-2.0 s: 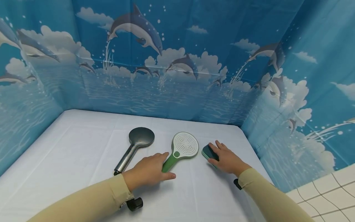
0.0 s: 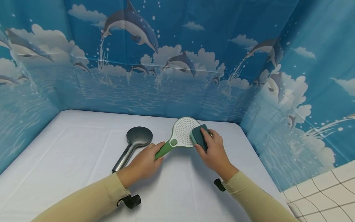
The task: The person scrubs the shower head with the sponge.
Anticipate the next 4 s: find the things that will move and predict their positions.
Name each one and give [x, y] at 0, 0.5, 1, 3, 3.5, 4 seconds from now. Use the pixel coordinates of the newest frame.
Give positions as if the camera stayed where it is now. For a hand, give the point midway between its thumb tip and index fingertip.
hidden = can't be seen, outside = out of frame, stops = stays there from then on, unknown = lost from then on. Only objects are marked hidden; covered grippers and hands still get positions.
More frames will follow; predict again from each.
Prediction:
teal sponge: [200, 138] [190, 138] [186, 136] [191, 134] [194, 133] [198, 132]
right hand: [204, 136] [192, 139] [189, 136] [188, 138] unknown

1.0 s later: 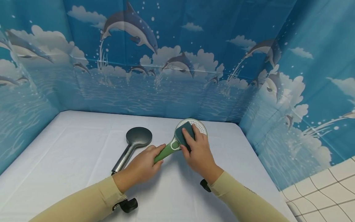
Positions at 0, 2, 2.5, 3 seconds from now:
teal sponge: [186, 136] [190, 134] [194, 133] [197, 132]

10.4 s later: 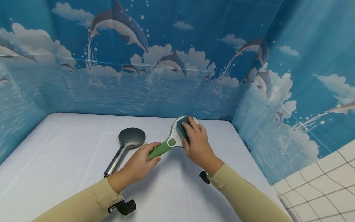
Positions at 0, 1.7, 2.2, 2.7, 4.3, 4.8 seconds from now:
teal sponge: [186, 128] [186, 130] [196, 121] [200, 120] hidden [200, 125]
right hand: [193, 128] [188, 134] [197, 123] [201, 121] unknown

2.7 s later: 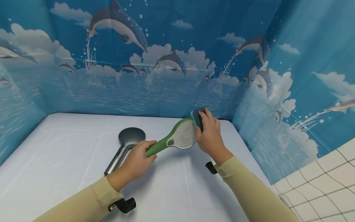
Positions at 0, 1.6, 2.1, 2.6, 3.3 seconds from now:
teal sponge: [199, 119] hidden [199, 125] [174, 133] [190, 129]

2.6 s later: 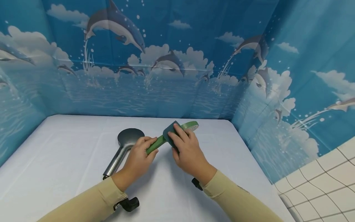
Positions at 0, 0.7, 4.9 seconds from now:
green and white shower head: [170, 136] [169, 139] [171, 146]
teal sponge: [173, 133] [189, 129] [188, 133]
left hand: [162, 143] [161, 146] [162, 153]
right hand: [179, 137] [192, 131] [188, 135]

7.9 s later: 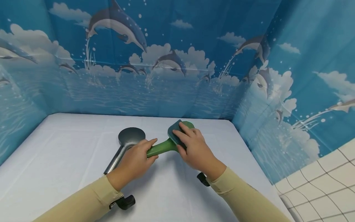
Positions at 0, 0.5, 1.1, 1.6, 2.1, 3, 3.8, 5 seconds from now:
teal sponge: [177, 132] [169, 137] [184, 125] [180, 130] [178, 130] [183, 127] [171, 135] [177, 135]
right hand: [183, 136] [176, 141] [188, 130] [187, 132] [186, 133] [186, 134] [176, 141] [183, 139]

